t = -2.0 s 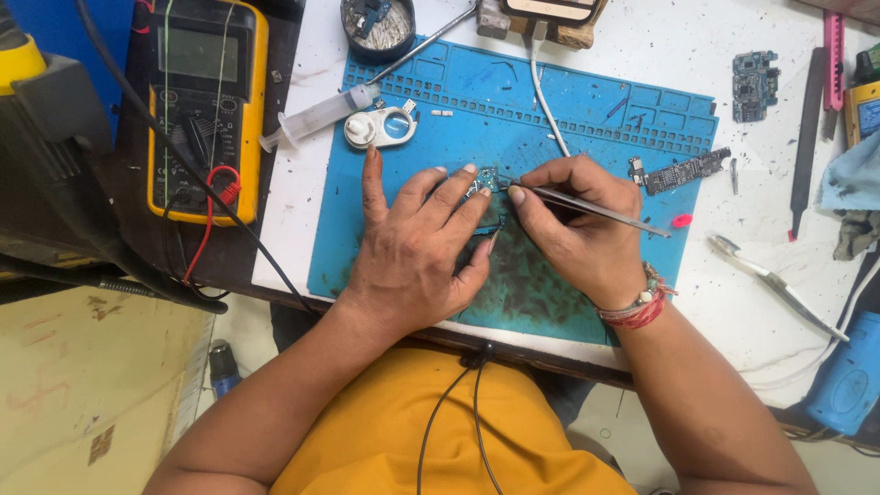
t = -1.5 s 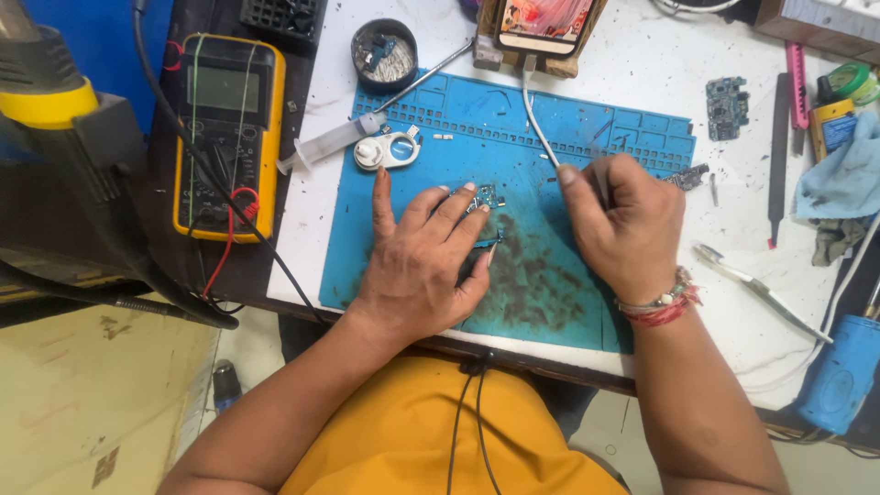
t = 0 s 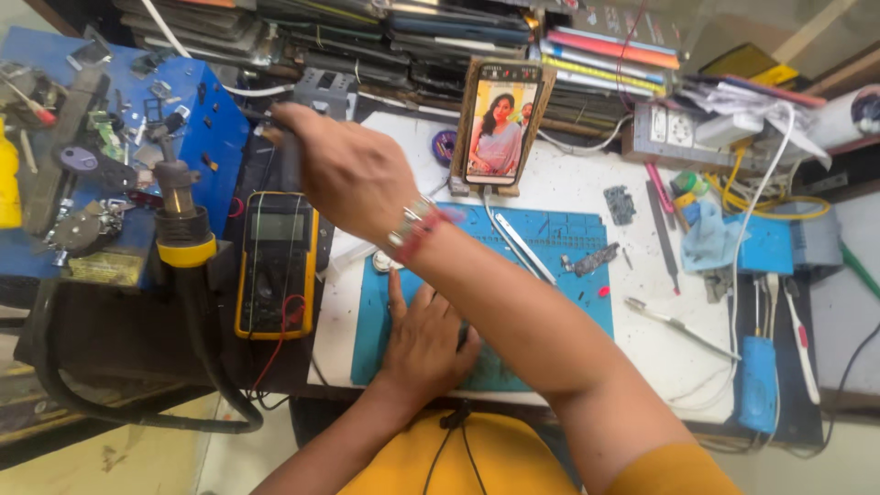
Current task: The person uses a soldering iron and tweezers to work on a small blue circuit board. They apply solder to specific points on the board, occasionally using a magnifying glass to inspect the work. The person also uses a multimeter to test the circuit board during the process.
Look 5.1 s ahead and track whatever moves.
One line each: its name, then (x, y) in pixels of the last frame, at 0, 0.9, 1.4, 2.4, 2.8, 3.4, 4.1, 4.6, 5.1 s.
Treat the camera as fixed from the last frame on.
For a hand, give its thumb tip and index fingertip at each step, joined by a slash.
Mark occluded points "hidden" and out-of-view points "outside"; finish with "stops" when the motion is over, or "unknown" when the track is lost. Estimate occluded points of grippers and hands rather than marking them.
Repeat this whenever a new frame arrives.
dark soldering iron: (290, 158) (570, 356) (579, 342) (557, 330) (552, 337) (547, 332) (546, 329) (544, 327) (540, 327)
left hand: (477, 332)/(474, 297) (469, 324)/(456, 283) (469, 324)/(464, 285) (467, 320)/(461, 284) (468, 327)/(466, 291) (468, 321)/(467, 288) (466, 314)/(466, 282) stops
right hand: (295, 139)/(287, 114) (541, 334)/(540, 325) (549, 310)/(549, 282) (524, 308)/(525, 300) (506, 310)/(513, 304) (502, 306)/(510, 303) (501, 301)/(510, 297) (498, 298)/(506, 297) (493, 297)/(503, 295)

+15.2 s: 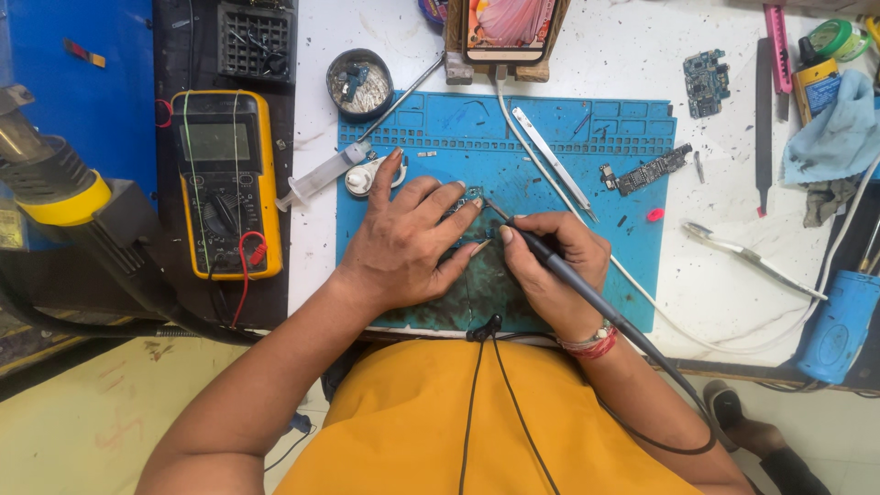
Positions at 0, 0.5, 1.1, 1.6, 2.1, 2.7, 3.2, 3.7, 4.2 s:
dark soldering iron: (564, 271) (565, 271) (564, 272) (564, 273) (564, 272) (564, 272) (564, 272) (578, 267) (620, 277)
small blue circuit board: (465, 219) (465, 218) (464, 219) (464, 220) (463, 218) (465, 218) (464, 218) (465, 227) (459, 273)
left hand: (475, 248)/(474, 207) (475, 249)/(474, 207) (474, 249)/(473, 207) (475, 249)/(473, 206) (474, 248)/(473, 207) (474, 247)/(473, 206) (474, 247)/(473, 207) (464, 262)/(470, 196) (438, 250)/(483, 208)
right hand: (507, 231)/(521, 223) (507, 230)/(521, 225) (506, 230)/(520, 225) (506, 232)/(520, 226) (507, 232)/(520, 227) (508, 232)/(520, 227) (507, 232)/(519, 227) (527, 225)/(540, 217) (584, 228)/(595, 217)

